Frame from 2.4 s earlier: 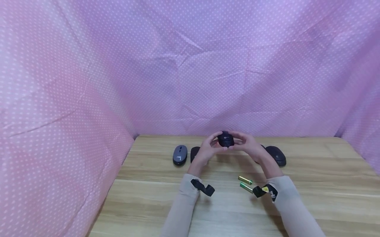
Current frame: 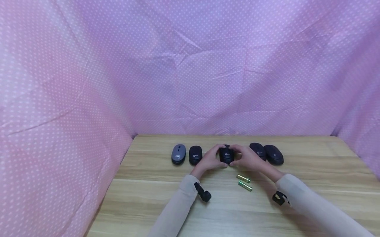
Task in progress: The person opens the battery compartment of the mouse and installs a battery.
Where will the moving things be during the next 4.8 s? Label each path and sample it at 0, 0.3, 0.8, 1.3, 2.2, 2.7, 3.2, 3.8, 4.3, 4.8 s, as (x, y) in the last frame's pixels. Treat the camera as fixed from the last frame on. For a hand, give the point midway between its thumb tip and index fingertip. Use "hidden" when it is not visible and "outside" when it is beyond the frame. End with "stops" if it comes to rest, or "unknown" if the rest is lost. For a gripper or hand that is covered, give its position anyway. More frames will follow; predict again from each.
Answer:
black wireless mouse: (258, 151) (258, 151) (258, 151) (258, 151) (258, 151) (258, 151) (258, 154) (255, 156) (252, 151) (245, 142)
right hand: (229, 157) (229, 157) (229, 158) (229, 157) (246, 147) (258, 151) (260, 156) (258, 157) (255, 152) (248, 144)

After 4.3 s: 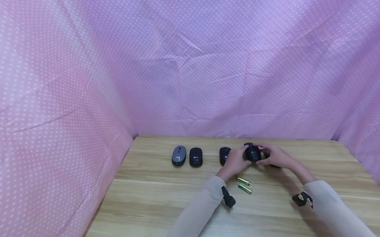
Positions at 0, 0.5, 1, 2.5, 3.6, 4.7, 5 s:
black wireless mouse: (252, 152) (245, 144) (235, 138) (226, 142) (226, 142) (226, 145) (226, 147)
left hand: (250, 154) (244, 146) (232, 138) (222, 133) (222, 132) (224, 137) (224, 140)
right hand: (255, 155) (248, 146) (238, 138) (230, 135) stops

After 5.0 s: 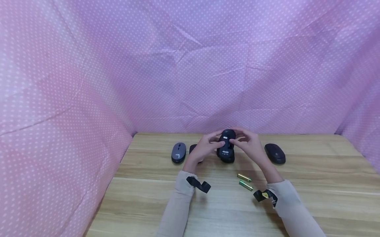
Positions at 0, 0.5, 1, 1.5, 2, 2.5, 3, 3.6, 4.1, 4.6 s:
black wireless mouse: (226, 145) (224, 146) (216, 142) stops
black mouse battery cover: (229, 133) (233, 130) (236, 136) (241, 151) (240, 164) (238, 167) stops
left hand: (225, 137) (223, 137) (215, 133) stops
right hand: (231, 135) (236, 132) (239, 136) (243, 152) (241, 165) (238, 168) (239, 169) (238, 168) (238, 168) (242, 172)

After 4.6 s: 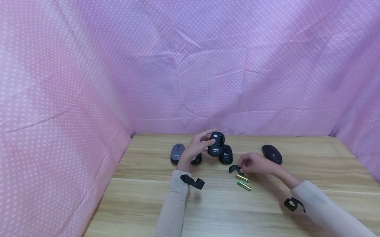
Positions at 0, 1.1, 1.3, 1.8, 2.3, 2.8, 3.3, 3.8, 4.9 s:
gold and green AA battery: (242, 178) (241, 178) (241, 177) (238, 166) (230, 146) (226, 138) stops
right hand: (240, 171) (245, 181) (245, 181) (242, 170) (232, 146) (227, 136) stops

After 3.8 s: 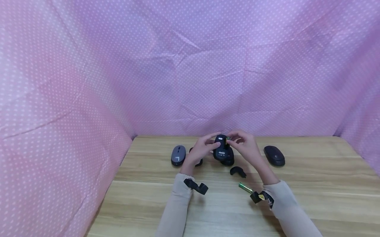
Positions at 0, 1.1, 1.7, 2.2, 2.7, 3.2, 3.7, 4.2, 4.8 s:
right hand: (227, 139) (226, 136) (227, 137) (227, 137) (226, 139) (227, 139) (226, 142) (230, 150) (237, 171)

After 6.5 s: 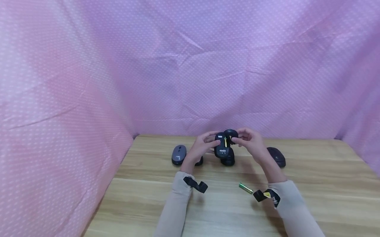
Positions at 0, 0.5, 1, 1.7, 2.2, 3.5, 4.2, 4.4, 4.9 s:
black wireless mouse: (222, 145) (225, 146) (226, 144) (226, 142) (225, 142) (225, 142) (225, 140) (226, 140) (228, 137)

